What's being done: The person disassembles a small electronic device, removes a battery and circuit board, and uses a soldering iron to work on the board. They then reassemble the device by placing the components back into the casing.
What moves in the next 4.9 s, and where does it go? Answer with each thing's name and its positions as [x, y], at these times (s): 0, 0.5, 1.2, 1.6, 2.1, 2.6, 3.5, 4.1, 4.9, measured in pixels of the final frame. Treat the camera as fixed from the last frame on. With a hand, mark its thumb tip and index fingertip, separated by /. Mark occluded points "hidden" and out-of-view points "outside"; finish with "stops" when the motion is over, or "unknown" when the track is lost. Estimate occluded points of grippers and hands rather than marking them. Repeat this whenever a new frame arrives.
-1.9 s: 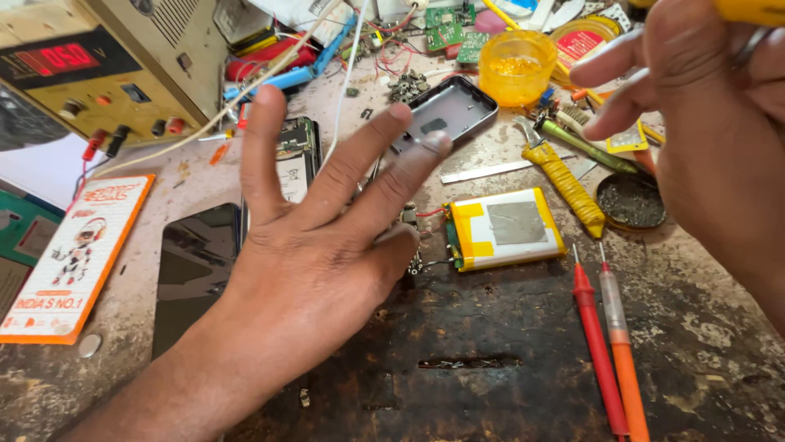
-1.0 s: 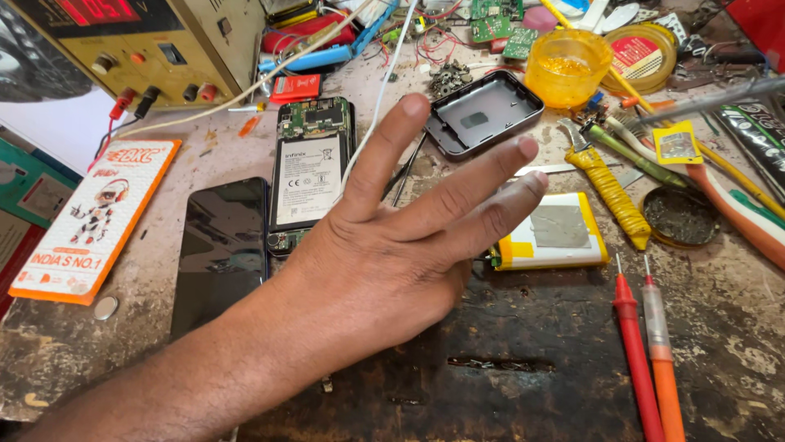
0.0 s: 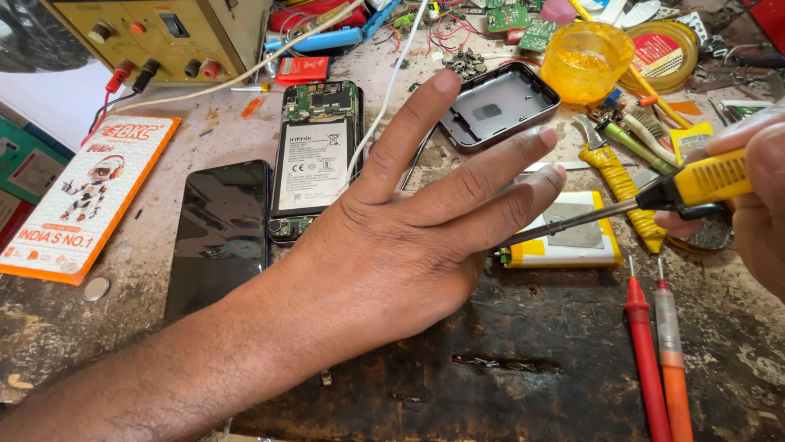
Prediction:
left hand: [438, 251]/[478, 235] [438, 252]/[469, 242] [439, 252]/[460, 250] [439, 249]/[459, 251] [451, 253]/[473, 244] [445, 252]/[477, 237] [451, 245]/[490, 226] [453, 253]/[478, 238] [454, 250]/[489, 224]
right hand: [764, 146]/[728, 168] [760, 148]/[710, 161] [751, 144]/[713, 155] [767, 143]/[719, 151] [756, 139]/[713, 152] [762, 128]/[709, 153] [754, 132]/[704, 150] [761, 133]/[711, 149] [762, 144]/[719, 144]

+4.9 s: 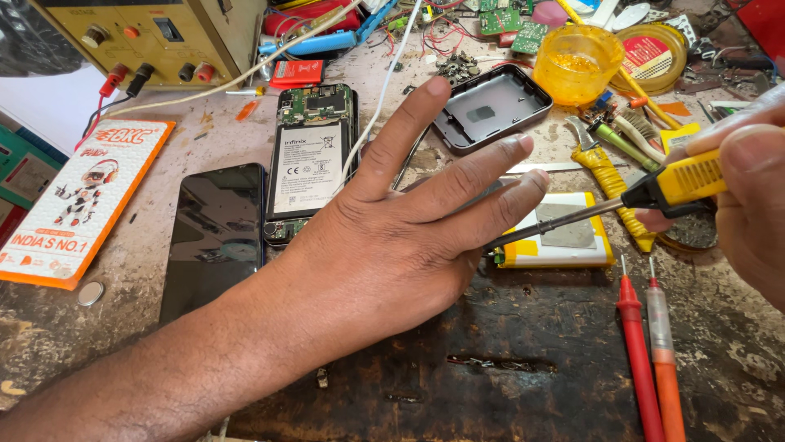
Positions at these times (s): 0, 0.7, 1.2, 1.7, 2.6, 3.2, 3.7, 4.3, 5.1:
yellow soldering iron: [677, 183] [709, 172] [733, 133] [781, 56] outside outside stops
yellow-edged pouch battery: [554, 231] [554, 231] [554, 231] [554, 231] [554, 231] [554, 231] [562, 232] [551, 245] [532, 256]
purple device casing with round black disc: hidden hidden hidden [467, 218] [454, 222] [447, 213] [463, 199] [492, 187] [489, 218]
small black circuit board: hidden hidden hidden hidden hidden [416, 273] [420, 244] [424, 210] [413, 211]
left hand: [447, 251]/[481, 225] [451, 254]/[487, 221] [445, 243]/[493, 194] [445, 244]/[522, 169] [413, 273]/[448, 156] [423, 263]/[441, 148] [442, 267]/[428, 102] [426, 267]/[433, 108] [425, 268]/[411, 102]
right hand: [746, 145]/[705, 145] [747, 138]/[715, 157] [747, 135]/[725, 150] unknown

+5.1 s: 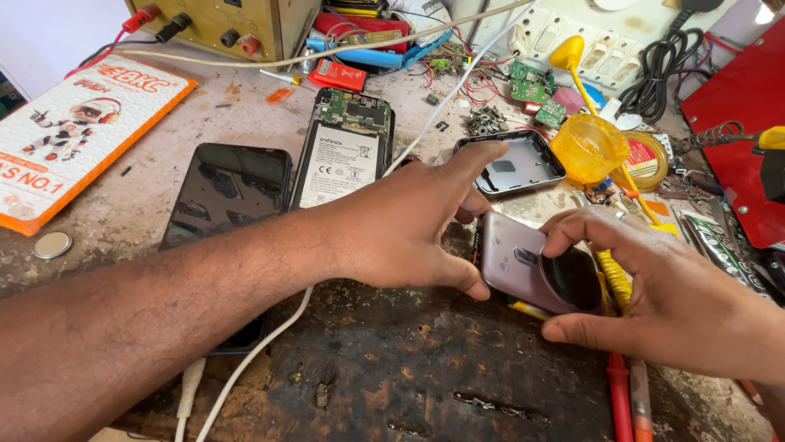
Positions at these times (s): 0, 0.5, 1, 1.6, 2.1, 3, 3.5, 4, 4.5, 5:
yellow-edged pouch battery: [532, 308] [529, 311] [537, 317] [571, 283] [601, 312] [535, 212] [564, 211] [554, 211] [569, 207] [545, 229]
purple device casing with round black disc: [540, 266] [540, 268] [543, 279] [611, 247] [660, 217] [514, 141] [531, 163] [534, 174] [554, 171] [546, 184]
small black circuit board: [477, 243] [472, 246] [526, 235] [587, 223] [638, 174] [522, 86] [530, 109] [520, 121] [539, 114] [535, 141]
left hand: [481, 301]/[497, 143] [468, 313]/[510, 151] [491, 328]/[516, 132] [531, 346]/[527, 86] [578, 326]/[604, 227] [555, 214]/[548, 152] [568, 294]/[576, 78] [574, 297]/[568, 110] [581, 298]/[561, 49] [581, 315]/[583, 104]
right hand: [538, 325]/[547, 252] [528, 332]/[553, 239] [545, 349]/[555, 247] [592, 347]/[576, 219] [697, 335]/[601, 245] [531, 299]/[593, 174] [575, 307]/[592, 182] [580, 304]/[574, 184] [603, 304]/[594, 178] [567, 321]/[584, 192]

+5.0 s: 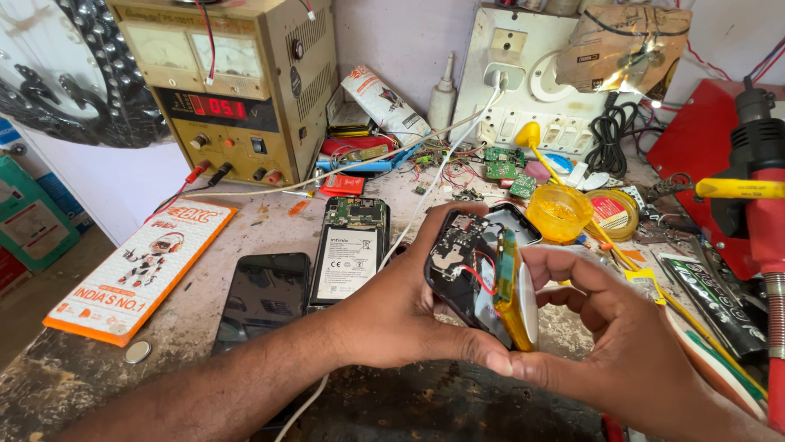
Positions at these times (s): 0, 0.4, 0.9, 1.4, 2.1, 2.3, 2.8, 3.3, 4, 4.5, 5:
yellow-edged pouch battery: [515, 292] [533, 289] [526, 304] [520, 290] [527, 279] [527, 281] [526, 283] [519, 291] [513, 300] [521, 310] [533, 306]
purple device casing with round black disc: [466, 273] [469, 271] [474, 267] [479, 256] [485, 257] [483, 261] [479, 255] [476, 264] [472, 278] [476, 284] [491, 286]
small black circuit board: [454, 246] [450, 236] [454, 245] [471, 248] [468, 258] [470, 258] [456, 244] [457, 246] [464, 264] [480, 275] [496, 281]
left hand: [494, 362]/[488, 214] [487, 335]/[474, 192] [494, 314]/[486, 193] [469, 279]/[499, 219] [461, 293]/[497, 210] [468, 282]/[500, 221] [456, 243]/[487, 205] [456, 240]/[483, 210] [459, 240]/[486, 227] [488, 334]/[497, 240] [504, 339]/[508, 245]
right hand: [516, 369]/[519, 265] [527, 363]/[531, 253] [517, 364]/[530, 251] [514, 334]/[532, 238] [534, 325]/[536, 227] [537, 323]/[532, 228] [528, 333]/[535, 229] [523, 348]/[530, 239] [517, 356]/[517, 253] [514, 368]/[507, 262] [522, 352]/[523, 255]

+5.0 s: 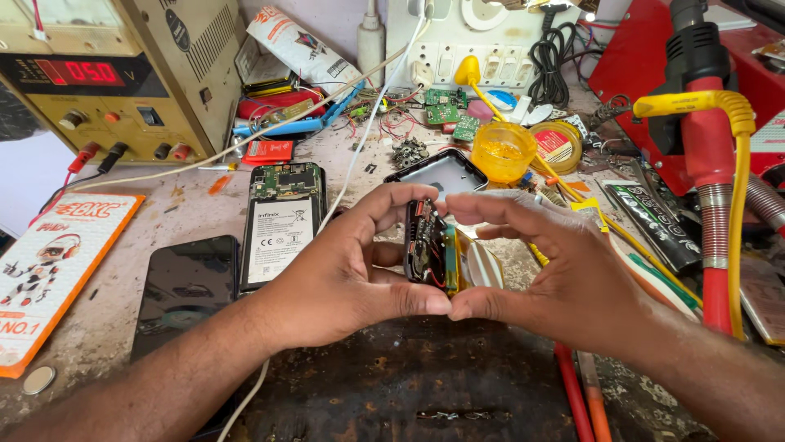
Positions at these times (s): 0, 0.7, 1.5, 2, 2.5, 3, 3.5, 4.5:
yellow-edged pouch battery: [466, 262] [474, 260] [470, 260] [476, 255] [478, 264] [482, 263] [484, 269] [460, 233]
purple device casing with round black disc: [420, 246] [424, 244] [425, 243] [426, 244] [423, 252] [425, 247] [439, 244] [416, 225]
small black circuit board: [424, 239] [433, 236] [432, 237] [432, 239] [425, 245] [425, 241] [418, 228] [382, 208]
left hand: [436, 304]/[436, 197] [441, 303]/[437, 191] [441, 298]/[437, 182] [434, 325]/[437, 168] [420, 344]/[433, 169] [425, 322]/[424, 159] [416, 251]/[436, 174] [374, 208]/[388, 155]
right hand: [458, 314]/[452, 205] [458, 307]/[453, 191] [456, 304]/[446, 212] [463, 307]/[457, 226] [464, 319]/[452, 244] [464, 310]/[449, 238] [454, 315]/[434, 244] [463, 292]/[467, 185]

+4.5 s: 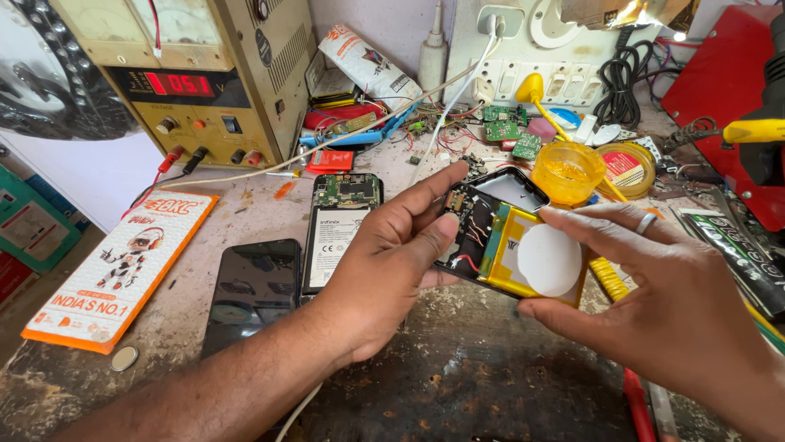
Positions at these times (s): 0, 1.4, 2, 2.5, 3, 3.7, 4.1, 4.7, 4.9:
yellow-edged pouch battery: [536, 257] [529, 255] [528, 254] [536, 254] [544, 262] [545, 262] [540, 259] [532, 272] [530, 273]
purple device casing with round black disc: [491, 246] [489, 244] [492, 243] [491, 242] [488, 274] [486, 303] [487, 302] [490, 300] [487, 274]
small black circuit board: [456, 226] [463, 228] [469, 231] [466, 229] [467, 234] [466, 247] [467, 250] [456, 246] [468, 238]
left hand: [451, 225]/[464, 173] [460, 231]/[482, 178] [468, 232]/[486, 180] [461, 229]/[478, 177] [458, 234]/[486, 201] [476, 272]/[479, 237] [476, 266]/[480, 236] [464, 251]/[469, 227] [451, 232]/[474, 200]
right hand: [535, 318]/[547, 208] [530, 315]/[550, 211] [527, 317]/[554, 213] [535, 318]/[549, 208] [535, 320]/[545, 215] [556, 291]/[541, 234] [565, 282]/[551, 234] [530, 327]/[536, 232] [523, 328]/[542, 222]

